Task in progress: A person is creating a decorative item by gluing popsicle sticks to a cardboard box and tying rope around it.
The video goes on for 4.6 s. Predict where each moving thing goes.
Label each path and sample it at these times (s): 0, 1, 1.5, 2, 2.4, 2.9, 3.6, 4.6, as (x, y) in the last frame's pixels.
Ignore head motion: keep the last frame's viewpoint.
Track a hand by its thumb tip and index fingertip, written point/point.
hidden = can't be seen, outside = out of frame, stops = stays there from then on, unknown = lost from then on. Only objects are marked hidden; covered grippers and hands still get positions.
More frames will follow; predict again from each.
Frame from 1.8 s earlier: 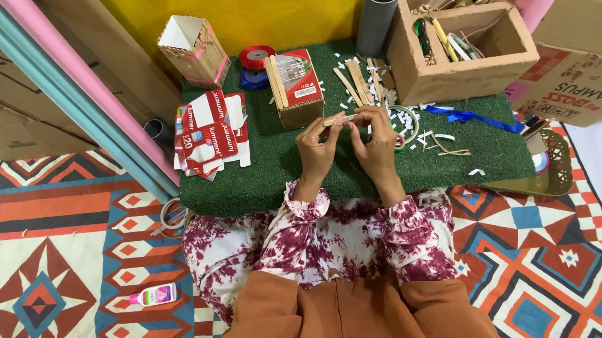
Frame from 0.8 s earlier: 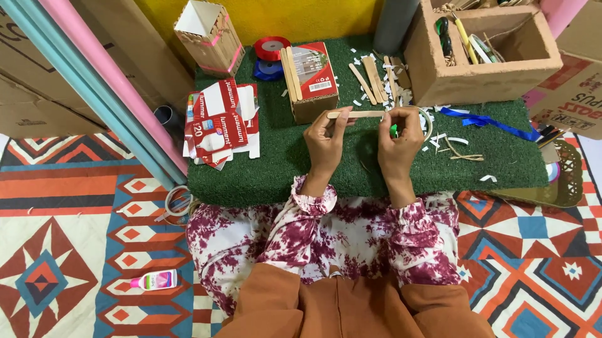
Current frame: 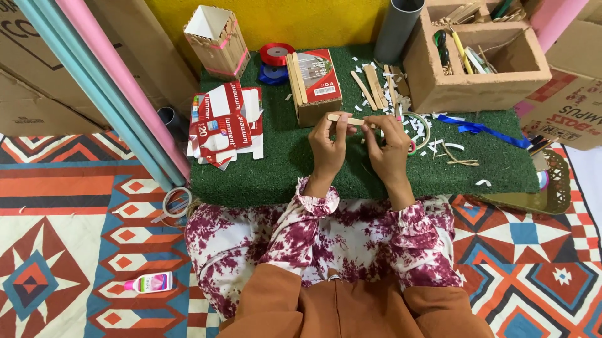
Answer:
wooden popsicle stick: (353, 121) (349, 120) (344, 126) (345, 130) (344, 127) (355, 110) (317, 77) (304, 96)
left hand: (344, 114)/(351, 115) (343, 113)/(350, 120) (333, 116)/(340, 122) (335, 116)/(341, 125) (333, 116)/(340, 125) (299, 86)/(296, 84) (301, 70)/(305, 54) (305, 85)/(293, 63)
right hand: (363, 125)/(363, 120) (361, 127)/(358, 118) (425, 265)/(395, 250) (442, 314)/(422, 308) (355, 140)/(354, 129) (357, 125)/(355, 123) (321, 99)/(323, 85) (318, 109)/(308, 96)

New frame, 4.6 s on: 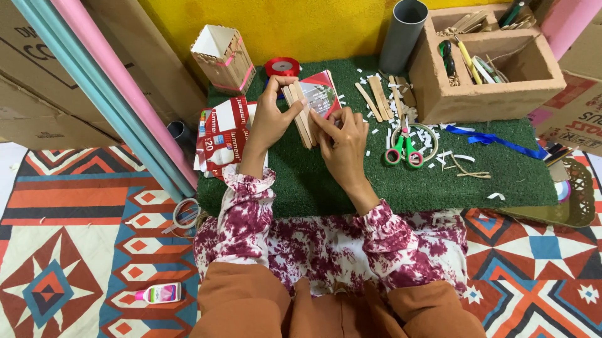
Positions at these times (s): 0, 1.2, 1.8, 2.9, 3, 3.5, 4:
wooden popsicle stick: (306, 113) (310, 115) (311, 114) (310, 93) stops
left hand: (307, 102)/(296, 81) (310, 124)/(309, 95) (309, 120)/(314, 94) (299, 103)/(288, 89) (300, 105)/(289, 90) (297, 112)/(286, 86) (357, 147)/(350, 134)
right hand: (320, 125)/(310, 112) (318, 129)/(322, 116) (327, 129)/(326, 117) (341, 127)/(342, 97) (340, 128)/(342, 99) (353, 124)/(352, 106) (402, 164)/(423, 163)

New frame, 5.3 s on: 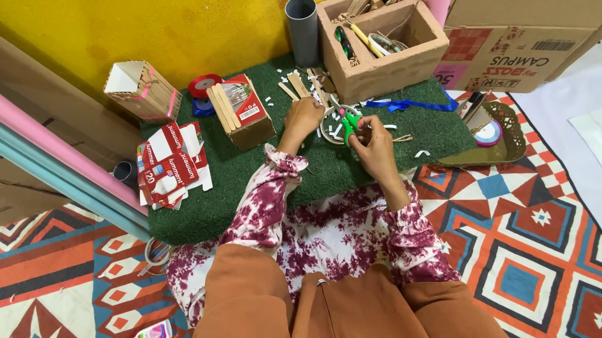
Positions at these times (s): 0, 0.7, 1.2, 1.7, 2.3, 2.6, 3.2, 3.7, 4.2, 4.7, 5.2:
green-handled scissors: (349, 120) (336, 100) (315, 94) (353, 118) (348, 124) (346, 123) (347, 126) (352, 126) (348, 122) stops
thin white tape roll: (339, 125) (322, 129) (318, 134) (311, 131) (310, 128) (311, 129) (316, 132) (316, 133) (312, 139) stops
left hand: (321, 109)/(321, 112) (314, 101)/(315, 106) (309, 108)/(313, 112) (304, 103)/(308, 108) (308, 106)/(311, 108) (315, 109)/(316, 111) (312, 107)/(314, 106) (340, 133)/(339, 133) (320, 124)/(310, 124) (318, 127)/(308, 126) (283, 113)/(286, 117)
right hand: (351, 137)/(359, 128) (341, 119)/(350, 111) (324, 109)/(331, 100) (367, 133)/(378, 118) (362, 143)/(379, 129) (358, 142)/(374, 129) (359, 143)/(373, 134) (364, 140)/(375, 124) (361, 136)/(363, 134) (322, 127)/(318, 134) (301, 99)/(298, 92)

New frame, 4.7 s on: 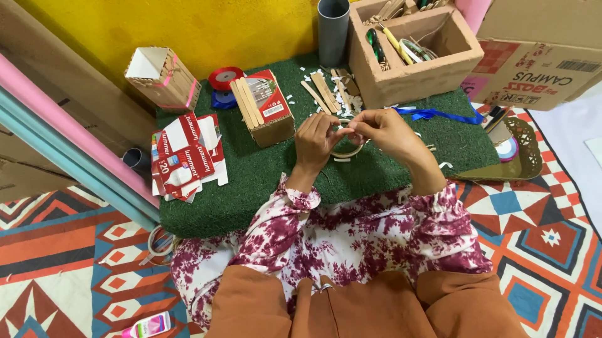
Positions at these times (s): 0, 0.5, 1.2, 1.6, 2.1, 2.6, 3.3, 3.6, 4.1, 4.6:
wooden popsicle stick: hidden hidden (320, 79) (314, 82) (320, 86) (318, 87) (320, 88) (320, 89) (324, 90) (325, 95)
left hand: (350, 127)/(338, 125) (314, 109)/(315, 114) (322, 106)/(324, 107) (318, 109)/(312, 88) (313, 108)/(316, 98) (312, 108)/(315, 101) (312, 106)/(314, 105) (312, 107)/(314, 107) (314, 109)/(317, 109) (314, 112)/(320, 110)
right hand: (354, 127)/(349, 134) (331, 97)/(328, 90) (327, 95)/(328, 79) (313, 99)/(325, 82) (322, 93)/(319, 92) (316, 98)/(311, 98) (319, 100)/(313, 101) (322, 97)/(317, 97) (317, 99)/(335, 84) (315, 103)/(332, 86)

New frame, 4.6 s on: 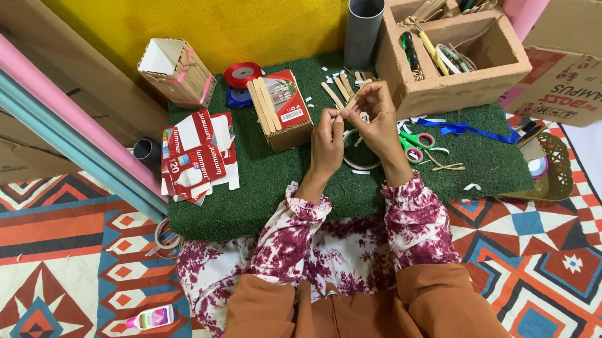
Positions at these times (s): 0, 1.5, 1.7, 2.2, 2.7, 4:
right hand: (342, 110)/(363, 93) (345, 109)/(344, 106) stops

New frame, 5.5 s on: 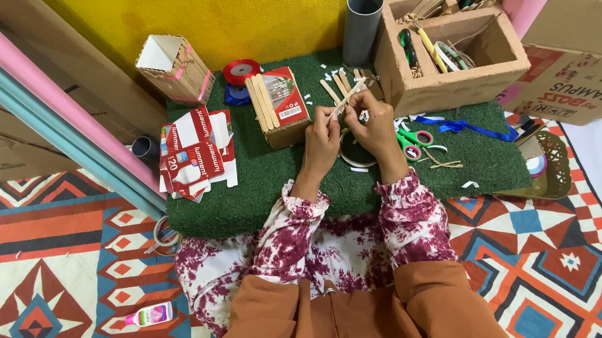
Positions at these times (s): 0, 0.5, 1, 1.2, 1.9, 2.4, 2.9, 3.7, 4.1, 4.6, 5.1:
wooden popsicle stick: (347, 99) (345, 96) (358, 87) (356, 88) (338, 88) (358, 90) (348, 83) (271, 105) (270, 103) stops
left hand: (334, 118)/(338, 114) (333, 116)/(337, 112) (344, 120)/(345, 105) (343, 119)/(339, 104) (325, 115)/(326, 128) (347, 123)/(349, 125) (250, 80)/(248, 75) (261, 75)/(261, 73) (266, 84)/(267, 74) (260, 81)/(263, 71) (263, 83)/(262, 71)
right hand: (346, 107)/(349, 108) (352, 101)/(350, 99) (353, 93)/(356, 91) (354, 92)/(355, 91) (350, 98)/(347, 94) (348, 96)/(348, 91) (347, 88)/(341, 78) (272, 99)/(271, 89) (268, 102)/(266, 94) (275, 110)/(268, 97) (274, 126)/(268, 103)

